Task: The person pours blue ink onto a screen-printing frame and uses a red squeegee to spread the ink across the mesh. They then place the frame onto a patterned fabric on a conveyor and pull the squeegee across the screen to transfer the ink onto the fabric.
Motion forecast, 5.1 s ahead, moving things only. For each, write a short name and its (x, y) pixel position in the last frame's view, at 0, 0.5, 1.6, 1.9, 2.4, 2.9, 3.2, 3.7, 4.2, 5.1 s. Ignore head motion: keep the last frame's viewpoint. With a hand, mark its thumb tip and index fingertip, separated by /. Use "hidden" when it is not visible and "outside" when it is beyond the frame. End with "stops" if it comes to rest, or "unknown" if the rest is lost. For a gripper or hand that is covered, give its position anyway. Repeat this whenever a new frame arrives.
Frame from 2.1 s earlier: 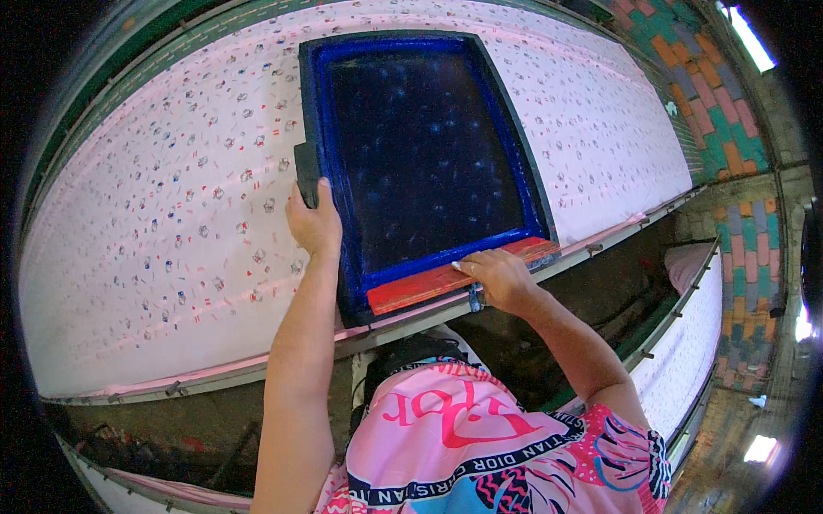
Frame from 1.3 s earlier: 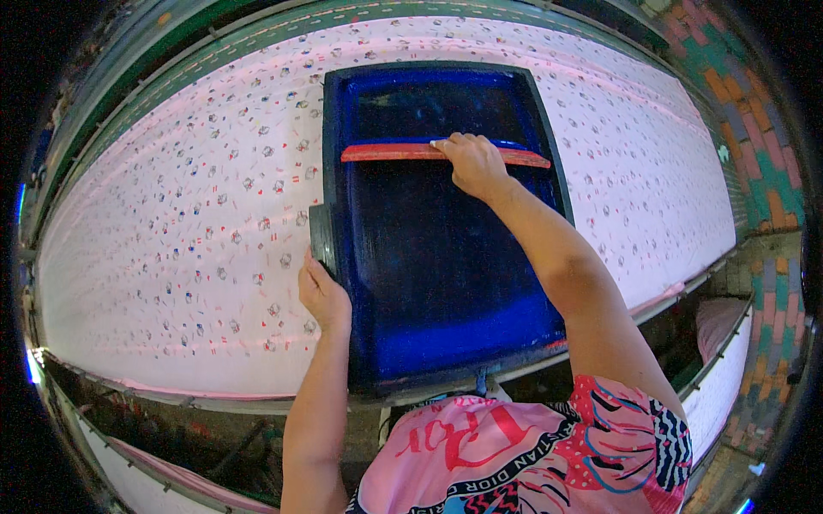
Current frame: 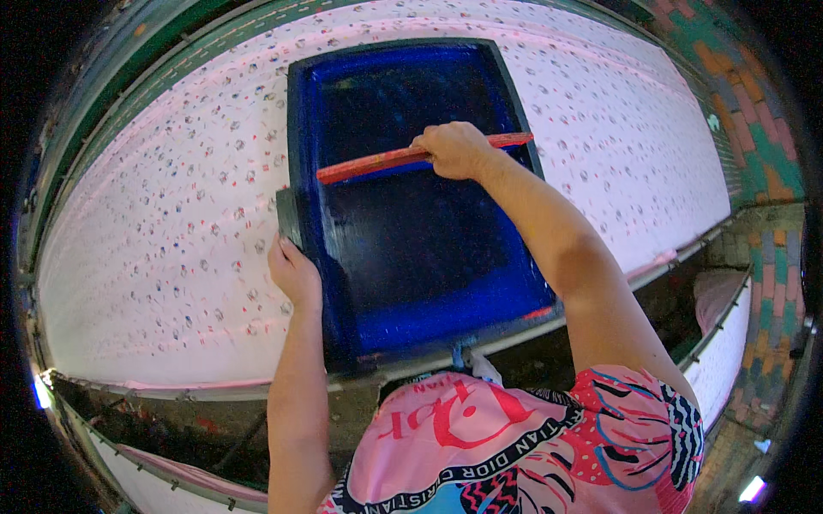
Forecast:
blue-inked screen-printing frame: (414, 193) (425, 201) (432, 183) (433, 183) (437, 181) (532, 155) (607, 155) (644, 162) (647, 164) (645, 169)
red squeegee: (427, 153) (461, 298) (447, 323) (455, 324) (458, 327) (539, 291) (614, 259) (658, 252) (663, 249) (668, 242)
left hand: (284, 238)/(278, 231) (309, 221)/(277, 217) (285, 230)/(265, 236) (293, 232)/(279, 238) (286, 233)/(278, 234) (362, 175)/(347, 173) (499, 154)/(478, 152) (591, 173)/(581, 170) (598, 175)/(589, 172) (606, 172)/(586, 170)
right hand: (433, 157)/(419, 151) (464, 300)/(449, 290) (540, 270)/(545, 241) (537, 264)/(537, 239) (547, 261)/(544, 242) (622, 215)/(620, 205) (659, 200)/(657, 194) (679, 206)/(676, 202) (681, 212)/(680, 201) (672, 248)/(664, 236)

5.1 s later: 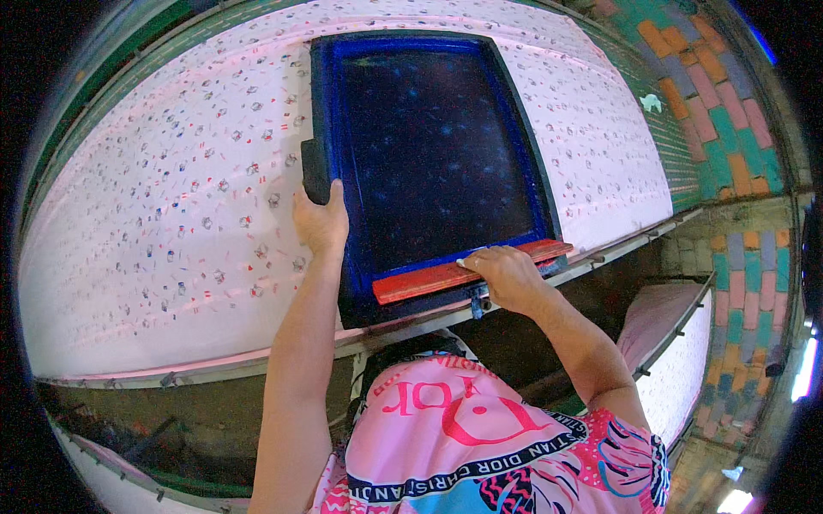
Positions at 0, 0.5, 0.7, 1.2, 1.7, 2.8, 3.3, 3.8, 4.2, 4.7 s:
blue-inked screen-printing frame: (431, 161) (425, 160) (428, 158) (422, 147) (420, 144) (431, 163) (427, 165) (442, 157) (437, 154) (443, 151)
red squeegee: (473, 270) (459, 257) (447, 199) (416, 76) (414, 47) (466, 238) (472, 278) (457, 279) (461, 282) (470, 283)
left hand: (334, 182)/(309, 186) (313, 183)/(302, 175) (308, 188)/(299, 178) (302, 199)/(293, 188) (304, 201)/(291, 193) (318, 177)/(292, 173) (322, 178)/(297, 185) (295, 186)/(272, 198) (298, 193)/(282, 197) (297, 195)/(281, 194)
right hand: (484, 279)/(463, 261) (469, 261)/(447, 246) (454, 205)/(432, 189) (418, 84)/(400, 71) (416, 47)/(402, 41) (465, 244)/(452, 235) (456, 306)/(456, 270) (539, 246)/(543, 219) (532, 221)/(531, 199) (543, 215)/(539, 201)

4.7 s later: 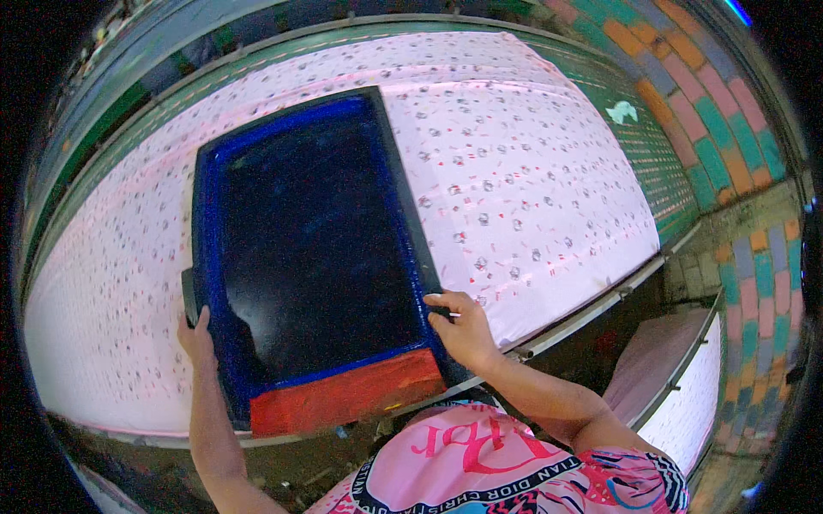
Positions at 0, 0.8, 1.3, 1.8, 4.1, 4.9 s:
blue-inked screen-printing frame: (314, 254) (506, 192) (570, 184) (577, 185) (562, 181) (562, 189)
red squeegee: (350, 394) (532, 306) (595, 282) (605, 276) (533, 96) (566, 163)
left hand: (203, 307)/(196, 304) (372, 221)/(354, 215) (495, 212)/(479, 208) (504, 214)/(491, 209) (513, 223)/(491, 217) (504, 209)/(480, 206)
right hand: (429, 317)/(426, 300) (590, 225)/(586, 218) (622, 220)/(618, 217) (626, 233)/(628, 218) (538, 99)/(526, 91) (570, 169)/(561, 166)

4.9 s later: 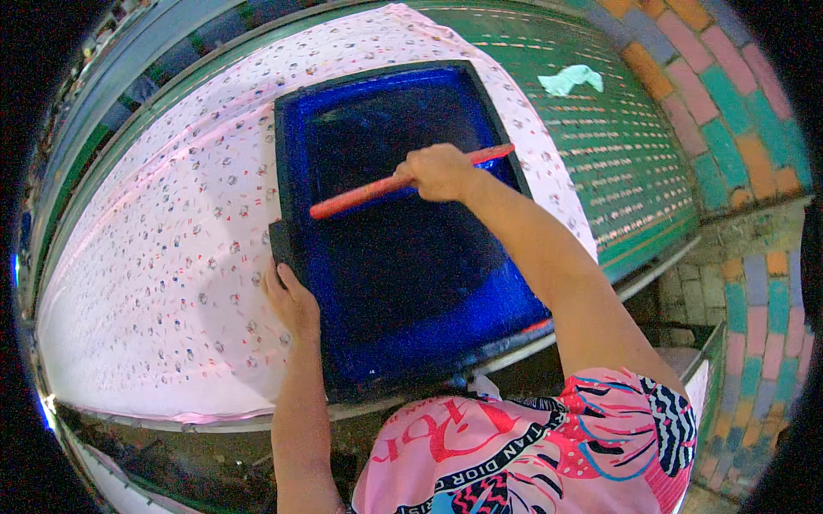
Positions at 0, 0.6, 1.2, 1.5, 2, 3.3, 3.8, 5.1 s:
blue-inked screen-printing frame: (409, 216) (418, 230) (411, 212) (386, 211) (423, 208) (708, 273) (736, 345) (739, 375)
red squeegee: (414, 177) (455, 318) (458, 343) (415, 339) (453, 344) (665, 311) (711, 343) (735, 329)
left hand: (281, 265)/(271, 258) (302, 253)/(272, 247) (295, 252)/(276, 253) (277, 260)/(264, 264) (282, 263)/(271, 269) (665, 171)/(656, 160) (730, 277)/(729, 270) (738, 366)/(737, 371)
right hand: (420, 186)/(407, 182) (458, 325)/(440, 313) (451, 379)/(445, 340) (515, 312)/(519, 279) (555, 257)/(549, 233) (720, 369)/(718, 345) (717, 425)/(721, 420) (748, 358)/(739, 381)

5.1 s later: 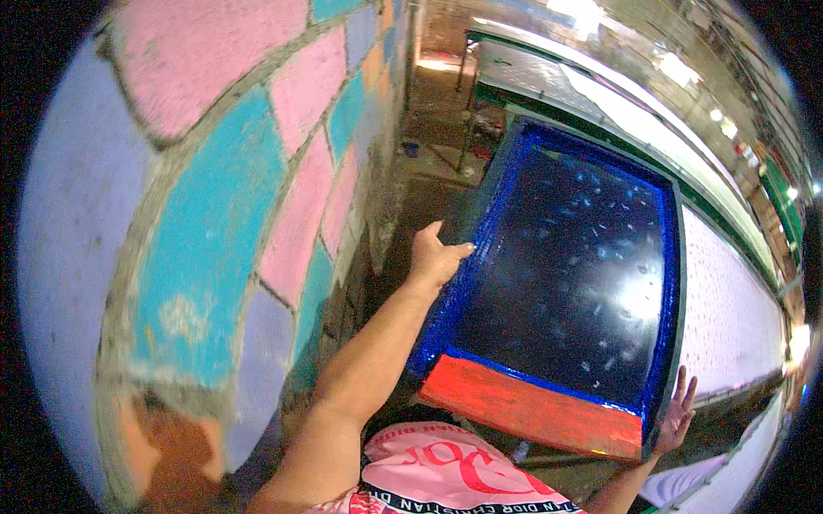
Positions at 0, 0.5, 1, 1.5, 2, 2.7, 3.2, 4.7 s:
blue-inked screen-printing frame: (566, 283) (593, 258) (567, 156) (530, 98) (510, 53) (509, 45) (499, 29) (472, 16)
red squeegee: (530, 407) (523, 354) (508, 213) (487, 131) (485, 72) (480, 53) (480, 37) (466, 24)
left hand: (470, 250)/(450, 226) (524, 216)/(519, 197) (511, 130)/(508, 118) (489, 80)/(490, 75) (479, 45)/(476, 42) (490, 41)/(491, 39) (478, 27)/(479, 26) (442, 13)/(440, 13)
right hand: (695, 412)/(694, 373) (672, 438)/(678, 396) (650, 291)/(651, 261) unknown

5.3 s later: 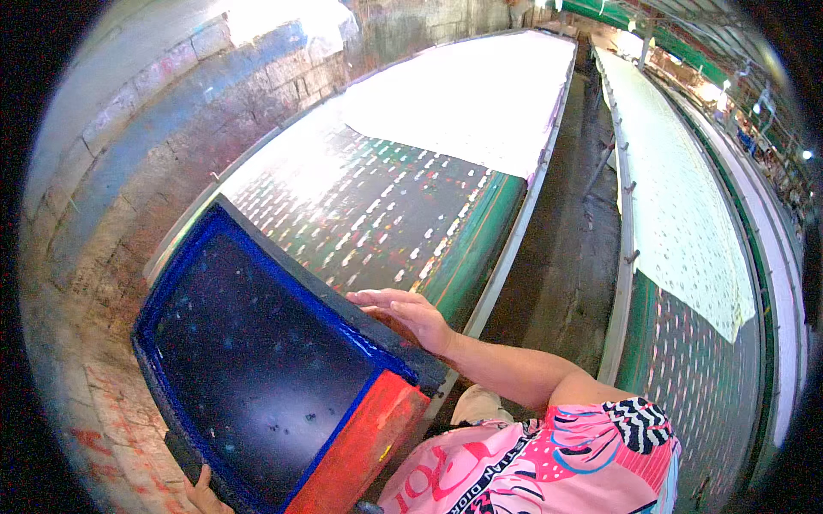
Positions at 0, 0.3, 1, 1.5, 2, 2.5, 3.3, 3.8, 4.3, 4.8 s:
blue-inked screen-printing frame: (264, 362) (312, 306) (376, 213) (442, 138) (464, 132) (467, 130) (451, 153) (458, 146) stops
red squeegee: (360, 452) (412, 384) (461, 291) (509, 182) (523, 169) (525, 166) (523, 162) (518, 161) (521, 161) (482, 146)
left hand: (202, 456)/(188, 448) (230, 431)/(214, 429) (268, 339)/(250, 343) (381, 214)/(362, 217) (419, 189)/(401, 187) (428, 185)/(411, 184) (432, 190)/(413, 192) (422, 178)/(409, 189) (423, 179)/(409, 178) (426, 182)/(413, 181)
right hand: (392, 302)/(355, 295) (437, 221)/(405, 218) (487, 167)/(462, 159) (505, 109)/(489, 111) (516, 110)/(503, 114) (519, 111)/(505, 114) (543, 167)/(529, 160) (530, 154)/(518, 153) (527, 160)/(516, 161) (485, 146)/(474, 146)

